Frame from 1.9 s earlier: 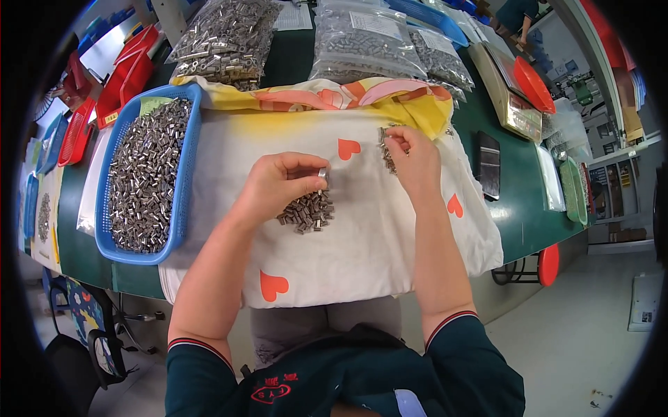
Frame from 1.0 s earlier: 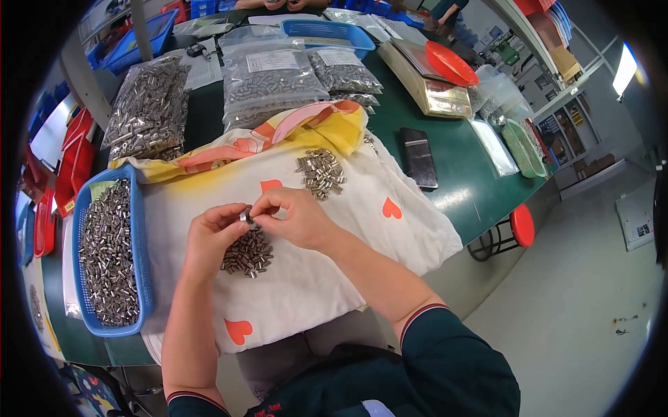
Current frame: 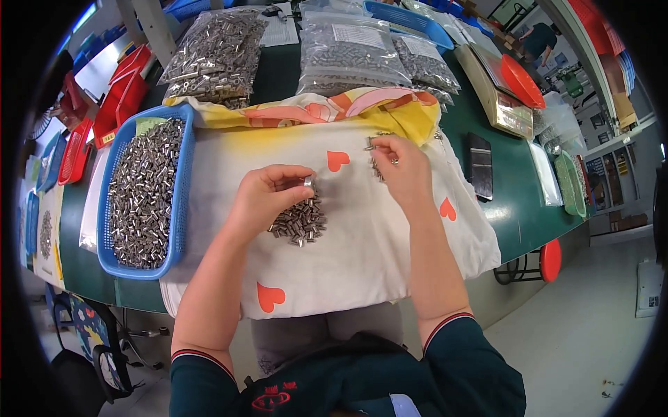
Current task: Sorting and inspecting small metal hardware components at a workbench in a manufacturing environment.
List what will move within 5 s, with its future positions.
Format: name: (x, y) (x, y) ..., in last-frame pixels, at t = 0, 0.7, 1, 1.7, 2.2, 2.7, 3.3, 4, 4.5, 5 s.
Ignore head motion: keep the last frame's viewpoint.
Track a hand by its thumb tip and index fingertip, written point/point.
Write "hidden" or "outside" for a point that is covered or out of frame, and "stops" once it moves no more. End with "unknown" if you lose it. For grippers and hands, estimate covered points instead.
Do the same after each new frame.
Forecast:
round metal ring gauge: (309, 181) (316, 179) (318, 181) (309, 179) (315, 184) (319, 185) (320, 195) (318, 187) (319, 183) (322, 181)
small metal sleeve: (373, 147) (325, 179) (323, 184) hidden hidden hidden hidden hidden hidden hidden
small metal sleeve: hidden hidden hidden hidden (380, 155) (324, 187) hidden hidden hidden hidden
left hand: (307, 193)/(310, 174) (312, 186)/(315, 169) (316, 190)/(318, 174) (307, 190)/(309, 174) (312, 192)/(316, 177) (316, 192)/(320, 177) (318, 202)/(323, 187) (315, 196)/(320, 181) (317, 192)/(322, 178) (317, 190)/(322, 174)
right hand: (371, 157)/(370, 149) (336, 181)/(335, 174) (332, 188)/(333, 184) (379, 171)/(381, 160) (382, 163)/(383, 162) (333, 193)/(333, 187) (350, 179)/(350, 173) (365, 159)/(365, 157) (366, 164)/(362, 158) (333, 189)/(332, 182)

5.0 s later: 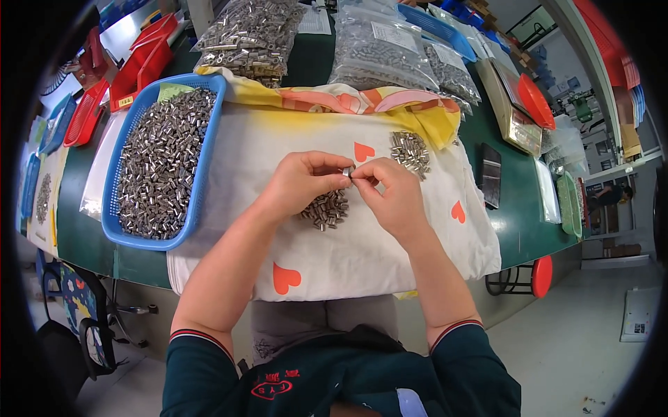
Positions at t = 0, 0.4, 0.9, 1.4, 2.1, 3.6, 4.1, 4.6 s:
round metal ring gauge: (347, 171) (353, 170) (322, 172) (291, 176) hidden (345, 153) (307, 148) (305, 136)
left hand: (342, 179)/(347, 165) (350, 181)/(356, 165) (337, 138)/(341, 122) (281, 164)/(290, 152) (294, 191)/(301, 178) (341, 157)/(346, 141) (308, 147)/(314, 133) (298, 135)/(301, 118)
right hand: (357, 180)/(358, 173) (368, 172)/(366, 165) (413, 193)/(411, 184) (434, 223)/(434, 214) (436, 230)/(435, 223) (376, 171)/(374, 166) (366, 161)/(366, 161) (368, 155)/(370, 153)

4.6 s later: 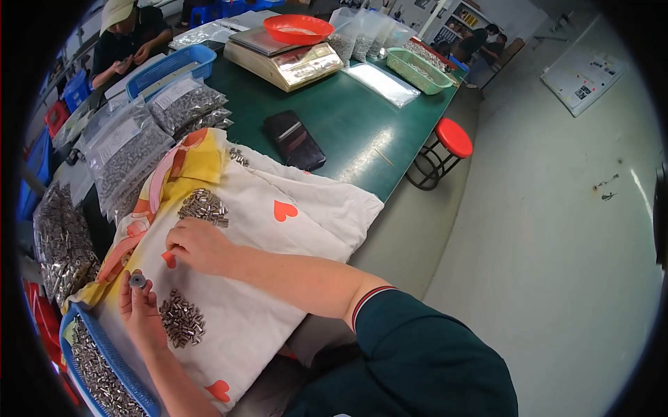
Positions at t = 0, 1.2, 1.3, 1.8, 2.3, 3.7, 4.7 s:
round metal ring gauge: (138, 280) (156, 295) (151, 302) (160, 289) (164, 289) (157, 291) (157, 286)
left hand: (132, 288)/(126, 271) (155, 302)/(144, 283) (153, 308)/(141, 289) (166, 297)/(156, 279) (170, 296)/(160, 278) (161, 297)/(153, 281) (162, 292)/(153, 278)
right hand: (175, 251)/(176, 247) (160, 292)/(157, 288) (156, 296)/(153, 290) (166, 288)/(162, 286) (170, 288)/(165, 284) (168, 299)/(162, 290) (206, 232)/(208, 232)

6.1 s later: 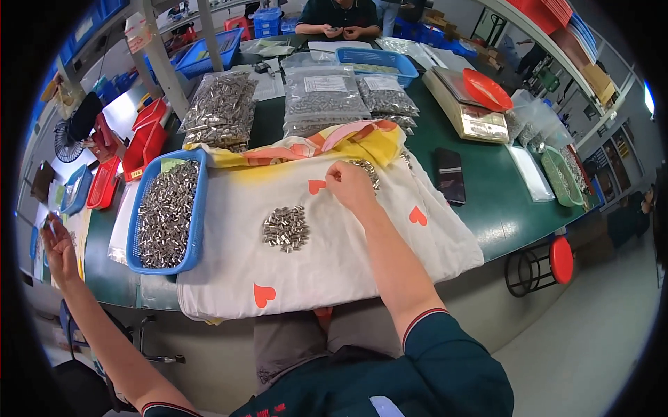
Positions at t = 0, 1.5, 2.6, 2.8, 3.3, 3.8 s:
round metal ring gauge: (49, 221) (282, 198) (283, 206) (280, 208) (277, 194) (270, 203)
left hand: (40, 241)/(43, 226) (283, 205)/(283, 192) (280, 212)/(284, 200) (278, 212)/(282, 201) (271, 198)/(276, 185) (270, 208)/(273, 193)
right hand: (325, 178)/(326, 177) (297, 203)/(295, 200) (293, 209)/(290, 204) (326, 182)/(327, 178) (342, 190)/(341, 187) (282, 202)/(283, 197)

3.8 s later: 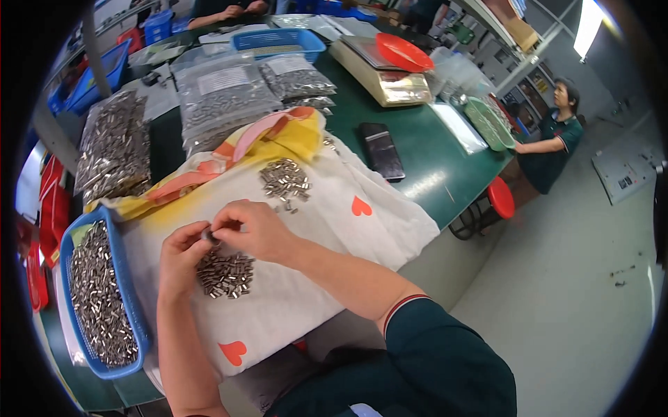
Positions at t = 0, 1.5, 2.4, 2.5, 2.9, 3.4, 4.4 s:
round metal ring gauge: (210, 236) (212, 246) (192, 229) (187, 228) (183, 224) (189, 226) (186, 210)
left hand: (212, 241)/(210, 222) (211, 255)/(211, 235) (183, 232)/(183, 216) (179, 231)/(177, 213) (175, 227)/(167, 204) (188, 227)/(177, 201) (185, 207)/(176, 188)
right hand: (223, 234)/(223, 226) (226, 244)/(226, 237) (220, 229)/(225, 224) (219, 228)/(223, 224) (221, 223)/(223, 220) (224, 227)/(225, 224) (323, 197)/(320, 193)

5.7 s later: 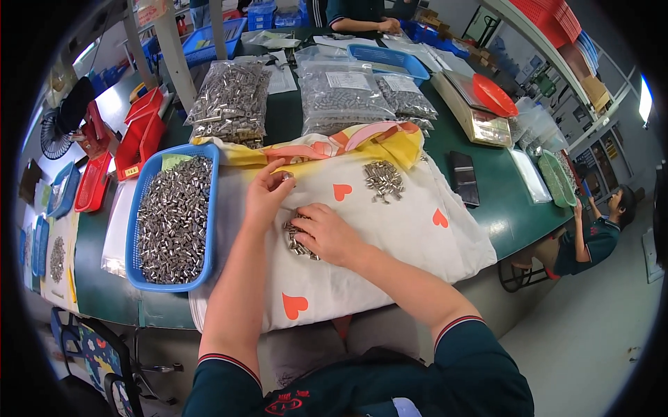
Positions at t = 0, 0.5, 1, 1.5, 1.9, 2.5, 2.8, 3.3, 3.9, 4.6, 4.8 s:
round metal ring gauge: (286, 178) (283, 171) (403, 246) (413, 246) stops
pile of small metal sleeves: (304, 236) (312, 234) (312, 234) (312, 234) (312, 234) (312, 234) (305, 240) (297, 249) (308, 246) stops
left hand: (292, 181)/(283, 160) (293, 179)/(285, 153) (400, 252)/(406, 241) (336, 340)/(341, 329) (261, 330)/(275, 332) (302, 354)/(302, 332) (291, 231)/(291, 224) (285, 235)/(287, 230) (319, 176)/(318, 168) (313, 154)/(314, 145) (311, 174)/(315, 165)
right hand: (298, 237)/(296, 225) (477, 218)/(461, 244) (508, 271)/(484, 253) (396, 291)/(380, 296) (402, 307)/(395, 304) (338, 230)/(332, 202) (309, 238)/(303, 210) (305, 264)/(295, 238) (382, 148)/(378, 142) (390, 145)/(391, 145) (349, 194)/(344, 181)

